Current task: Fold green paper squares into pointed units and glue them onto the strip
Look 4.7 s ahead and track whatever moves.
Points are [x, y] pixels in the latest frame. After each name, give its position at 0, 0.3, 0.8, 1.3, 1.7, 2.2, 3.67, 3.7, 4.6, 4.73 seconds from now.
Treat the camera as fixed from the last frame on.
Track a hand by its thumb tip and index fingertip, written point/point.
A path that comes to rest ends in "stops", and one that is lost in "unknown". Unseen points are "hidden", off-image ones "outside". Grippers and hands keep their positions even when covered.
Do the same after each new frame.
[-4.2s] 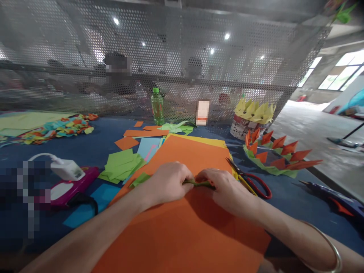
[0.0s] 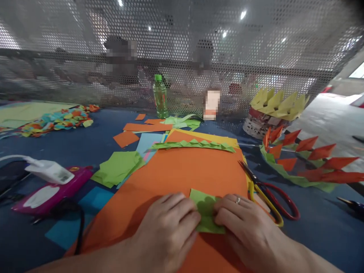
green paper square: [207, 212] [207, 208] [205, 207] [202, 209] [202, 209] [202, 208] [202, 205] [202, 206] [204, 209] [204, 210]
left hand: [196, 221]/[201, 224] [192, 213]/[197, 226] [187, 209]/[191, 214] [185, 211]/[196, 202] [189, 206]/[195, 209] [185, 208]/[196, 205] [195, 225]/[210, 224] [194, 225]/[209, 224] [190, 233]/[202, 231] [187, 231]/[196, 235]
right hand: [229, 219]/[222, 235] [210, 230]/[215, 224] [215, 209]/[223, 215] [214, 204]/[223, 213] [216, 205]/[221, 213] [218, 200]/[219, 208] [213, 208]/[213, 192] [213, 209]/[213, 192] [208, 213]/[209, 193] [214, 212]/[210, 193]

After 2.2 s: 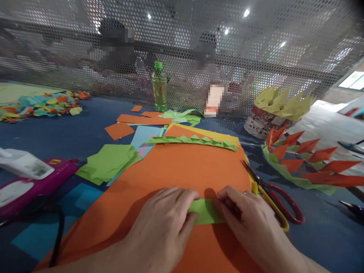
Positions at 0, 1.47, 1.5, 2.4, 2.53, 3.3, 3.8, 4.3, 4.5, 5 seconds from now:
green paper square: [205, 212] [205, 208] [206, 208] [209, 213] [208, 214] [210, 222] [211, 208] [213, 213] [209, 212] [206, 205]
left hand: [185, 209]/[197, 207] [198, 231]/[212, 228] [197, 231]/[212, 229] [193, 241]/[203, 236] [189, 239]/[197, 240] [192, 209]/[206, 210] [202, 218]/[207, 224] [212, 230]/[213, 233] [209, 233]/[209, 235] [210, 241]/[208, 236]
right hand: [220, 201]/[221, 209] [215, 210]/[216, 193] [215, 210]/[216, 192] [209, 214]/[211, 193] [215, 214]/[212, 193] [229, 208]/[226, 216] [231, 205]/[221, 211] [228, 211]/[219, 221] [224, 228]/[213, 231] [217, 214]/[225, 221]

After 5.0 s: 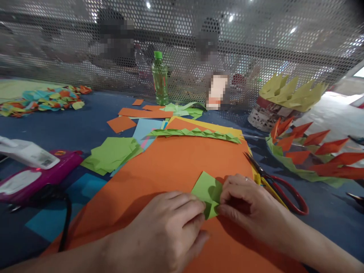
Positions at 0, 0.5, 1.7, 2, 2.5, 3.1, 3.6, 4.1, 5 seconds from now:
green paper square: [208, 195] [207, 194] [208, 192] [208, 192] [210, 194] [213, 195] [213, 196] [214, 204] [215, 206]
left hand: [210, 228]/[209, 224] [210, 224]/[208, 226] [213, 233]/[210, 222] [213, 231]/[211, 222] [214, 233]/[211, 221] [217, 235]/[208, 226] [212, 231]/[213, 224] [208, 217]/[210, 220] [217, 233]/[217, 230]
right hand: [218, 204]/[226, 211] [220, 203]/[229, 210] [220, 202]/[229, 210] [227, 204]/[226, 203] [219, 206]/[221, 199] [251, 209]/[220, 191] [240, 195]/[223, 198] [234, 201]/[221, 211] [236, 213]/[228, 224]

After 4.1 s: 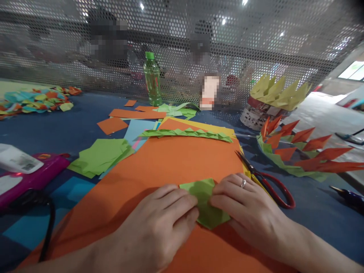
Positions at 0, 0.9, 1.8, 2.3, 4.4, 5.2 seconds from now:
left hand: [196, 215]/[201, 218] [205, 230]/[207, 228] [200, 235]/[207, 235] [207, 245]/[210, 226] unknown
right hand: [224, 199]/[212, 208] [227, 210]/[219, 221] [216, 207]/[222, 213] [216, 207]/[223, 213] [217, 202]/[225, 210] [217, 201]/[225, 211]

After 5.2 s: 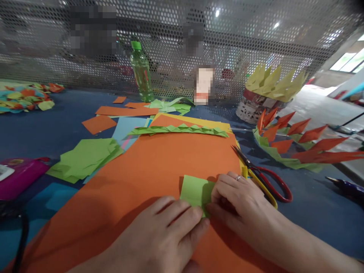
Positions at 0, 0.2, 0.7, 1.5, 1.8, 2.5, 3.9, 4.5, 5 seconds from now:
left hand: [210, 257]/[210, 228] [211, 253]/[208, 228] [211, 251]/[207, 231] [202, 265]/[198, 241] [208, 263]/[208, 225] [208, 262]/[213, 222] [210, 253]/[205, 216] [208, 249]/[206, 216] [214, 262]/[209, 216]
right hand: [213, 199]/[222, 209] [214, 200]/[223, 209] [219, 202]/[220, 202] [223, 199]/[222, 202] [223, 199]/[221, 200] [225, 191]/[205, 195] [214, 196]/[218, 201] [209, 193]/[217, 195] [209, 192]/[218, 195]

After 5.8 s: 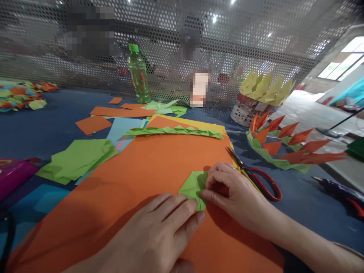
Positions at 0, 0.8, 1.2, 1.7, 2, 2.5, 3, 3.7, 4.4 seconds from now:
left hand: [195, 260]/[203, 221] [201, 257]/[203, 221] [197, 263]/[206, 212] [205, 257]/[204, 213] [201, 253]/[203, 214] [204, 253]/[202, 216] [207, 255]/[204, 216] [191, 224]/[191, 199] [200, 246]/[194, 213]
right hand: [202, 192]/[211, 194] [203, 190]/[212, 195] [204, 190]/[212, 194] [202, 194]/[211, 193] [205, 194]/[213, 189] [213, 189]/[214, 185] [217, 175]/[205, 169] [225, 199]/[208, 195] [209, 206]/[206, 208]

